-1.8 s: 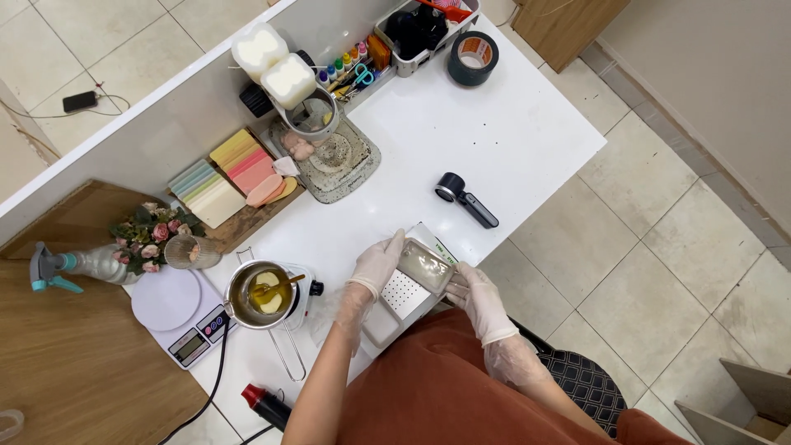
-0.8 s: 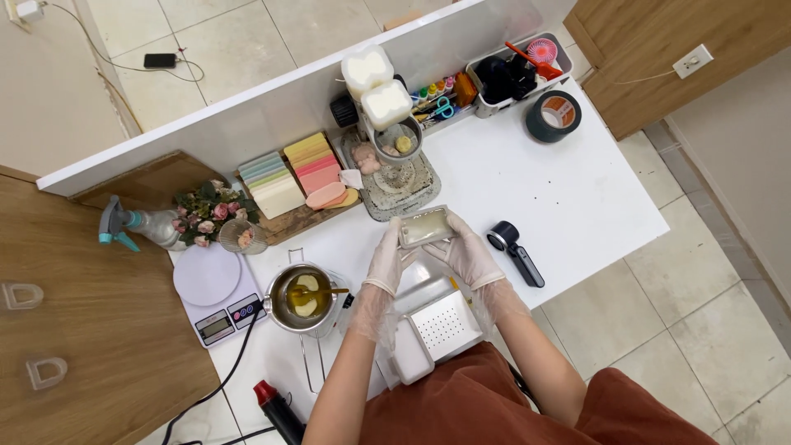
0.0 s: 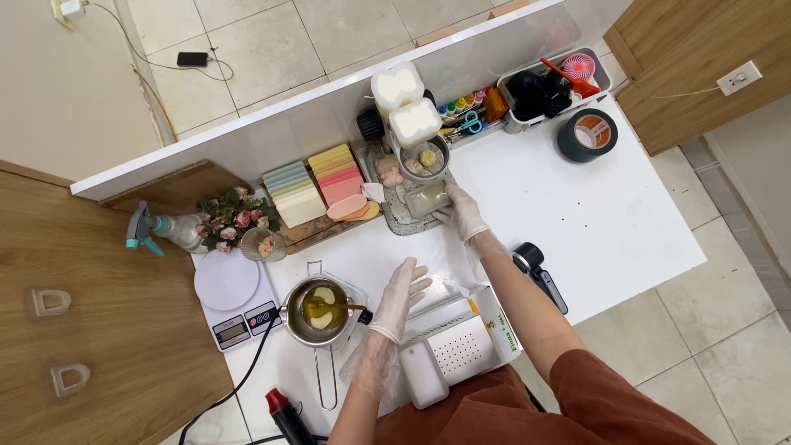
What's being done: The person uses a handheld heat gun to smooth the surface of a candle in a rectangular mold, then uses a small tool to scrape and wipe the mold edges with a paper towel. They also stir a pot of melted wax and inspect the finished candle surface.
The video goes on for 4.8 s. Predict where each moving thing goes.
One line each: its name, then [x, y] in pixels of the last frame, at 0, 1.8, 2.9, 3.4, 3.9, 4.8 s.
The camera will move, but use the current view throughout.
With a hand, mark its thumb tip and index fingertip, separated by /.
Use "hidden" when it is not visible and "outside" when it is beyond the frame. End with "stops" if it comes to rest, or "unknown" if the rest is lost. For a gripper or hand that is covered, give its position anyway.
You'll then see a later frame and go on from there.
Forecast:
gray rectangular mold with white wax: [423, 372] [418, 346] [462, 340] stops
gold stirring spoon: [340, 307] [340, 307] [340, 307] [335, 311] [331, 315] [303, 307]
right hand: [450, 186]/[441, 188] [432, 342]/[440, 323] [439, 309]/[442, 284] [337, 326]/[340, 265] [349, 320]/[352, 282] [309, 298]/[311, 296]

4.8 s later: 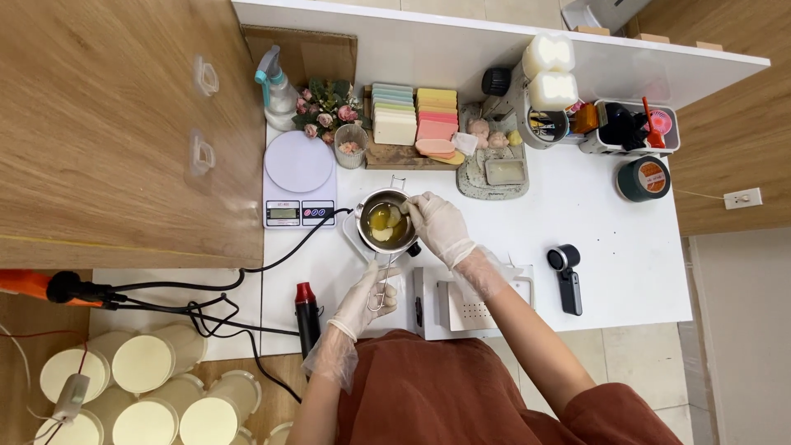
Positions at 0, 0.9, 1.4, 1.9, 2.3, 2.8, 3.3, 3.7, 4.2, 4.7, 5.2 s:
gray rectangular mold with white wax: [519, 294] [519, 294] [519, 294] [519, 294] [519, 294] [519, 294] [519, 294] [519, 294] [524, 292] [530, 291] [554, 291]
gold stirring spoon: [399, 214] [392, 218] [388, 223] [383, 219] [381, 222] [392, 219] [394, 233] [395, 229] [409, 231] stops
left hand: [373, 261]/[399, 271] [366, 262]/[393, 276] [365, 260]/[391, 276] [365, 259]/[391, 275] [365, 261]/[389, 275] [365, 262]/[389, 277] [364, 270]/[384, 283] [364, 274]/[380, 287] [354, 287]/[344, 286] [445, 297]/[430, 273] [519, 304]/[500, 278]
right hand: [408, 208]/[405, 209] [403, 215]/[399, 218] [397, 221]/[391, 226] [392, 220]/[388, 219] [392, 222]/[388, 221] [408, 212]/[404, 215] [412, 220]/[403, 225] [415, 224]/[406, 224] [469, 231]/[472, 213] [516, 307]/[565, 280] [545, 302]/[602, 283]

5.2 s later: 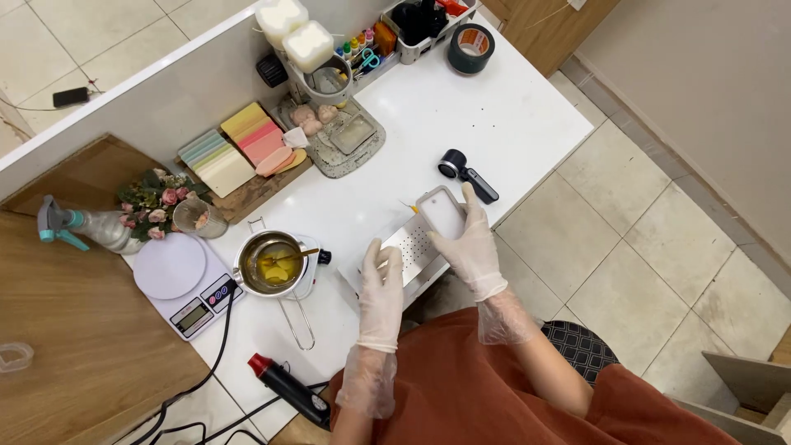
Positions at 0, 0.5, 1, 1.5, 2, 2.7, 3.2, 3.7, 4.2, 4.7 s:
gray rectangular mold with white wax: [442, 215] [443, 164] [465, 135] [457, 135] [454, 195] [492, 269] [468, 239] [450, 214] [445, 136] [428, 104]
left hand: [400, 256]/[379, 240] [457, 143]/[450, 141] [482, 93]/[469, 100] [447, 98]/[439, 107] [440, 181]/[445, 179] [457, 293]/[463, 271] [454, 263]/[459, 246] [435, 215]/[451, 204] [425, 111]/[451, 110] [409, 73]/[432, 75]
right hand: [429, 236]/[471, 185] [464, 165]/[468, 115] [470, 75]/[458, 79] [453, 84]/[448, 92] [453, 147]/[453, 161] [484, 235]/[480, 248] [474, 196]/[455, 214] [479, 183]/[472, 203] [478, 78]/[463, 112] [462, 44]/[446, 73]

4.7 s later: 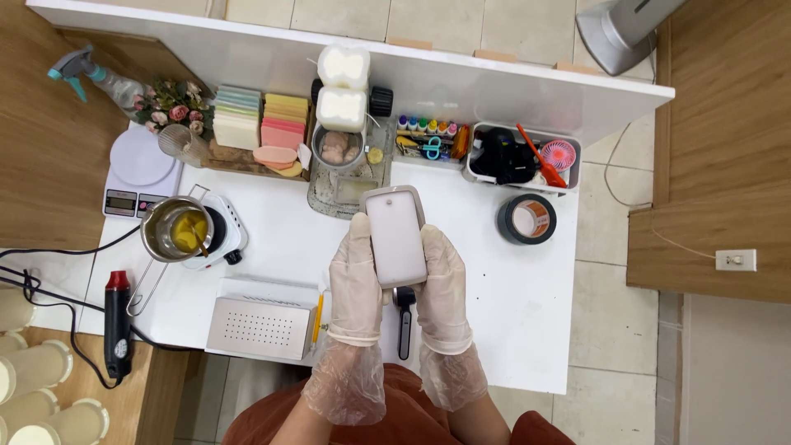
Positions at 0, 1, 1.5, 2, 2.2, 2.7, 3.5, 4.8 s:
gray rectangular mold with white wax: [395, 237] [367, 314] [307, 408] [286, 431] [295, 439] [307, 443] [314, 431] [305, 404]
left hand: [356, 219]/[388, 232] [310, 269]/[347, 298] [243, 410]/[299, 416] [232, 410]/[265, 406] [239, 413]/[270, 403] [240, 414]/[283, 399] [245, 401]/[289, 393] [270, 367]/[292, 387]
right hand: [436, 232]/[408, 239] [392, 272]/[382, 291] [363, 383]/[343, 375] [332, 409]/[326, 421] [342, 420]/[332, 420] [369, 426]/[354, 406] [380, 405]/[352, 384] [346, 405]/[324, 393]

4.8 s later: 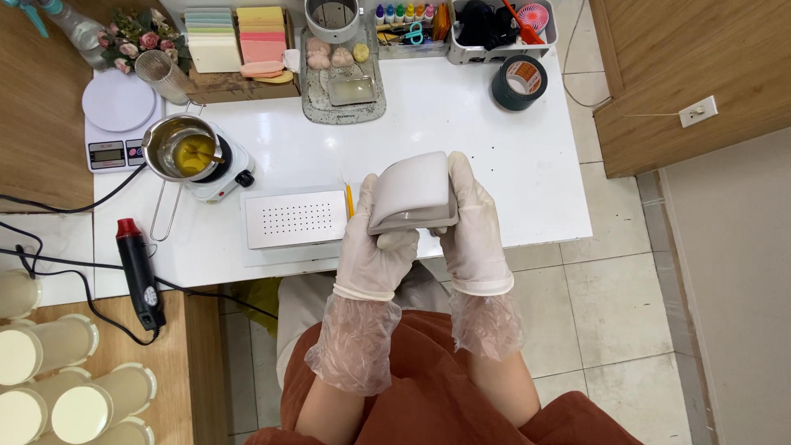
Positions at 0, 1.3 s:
gray rectangular mold with white wax: [413, 194] [435, 207]
left hand: [364, 180]/[393, 190] [387, 181]/[428, 175]
right hand: [462, 156]/[429, 175] [441, 181]/[455, 203]

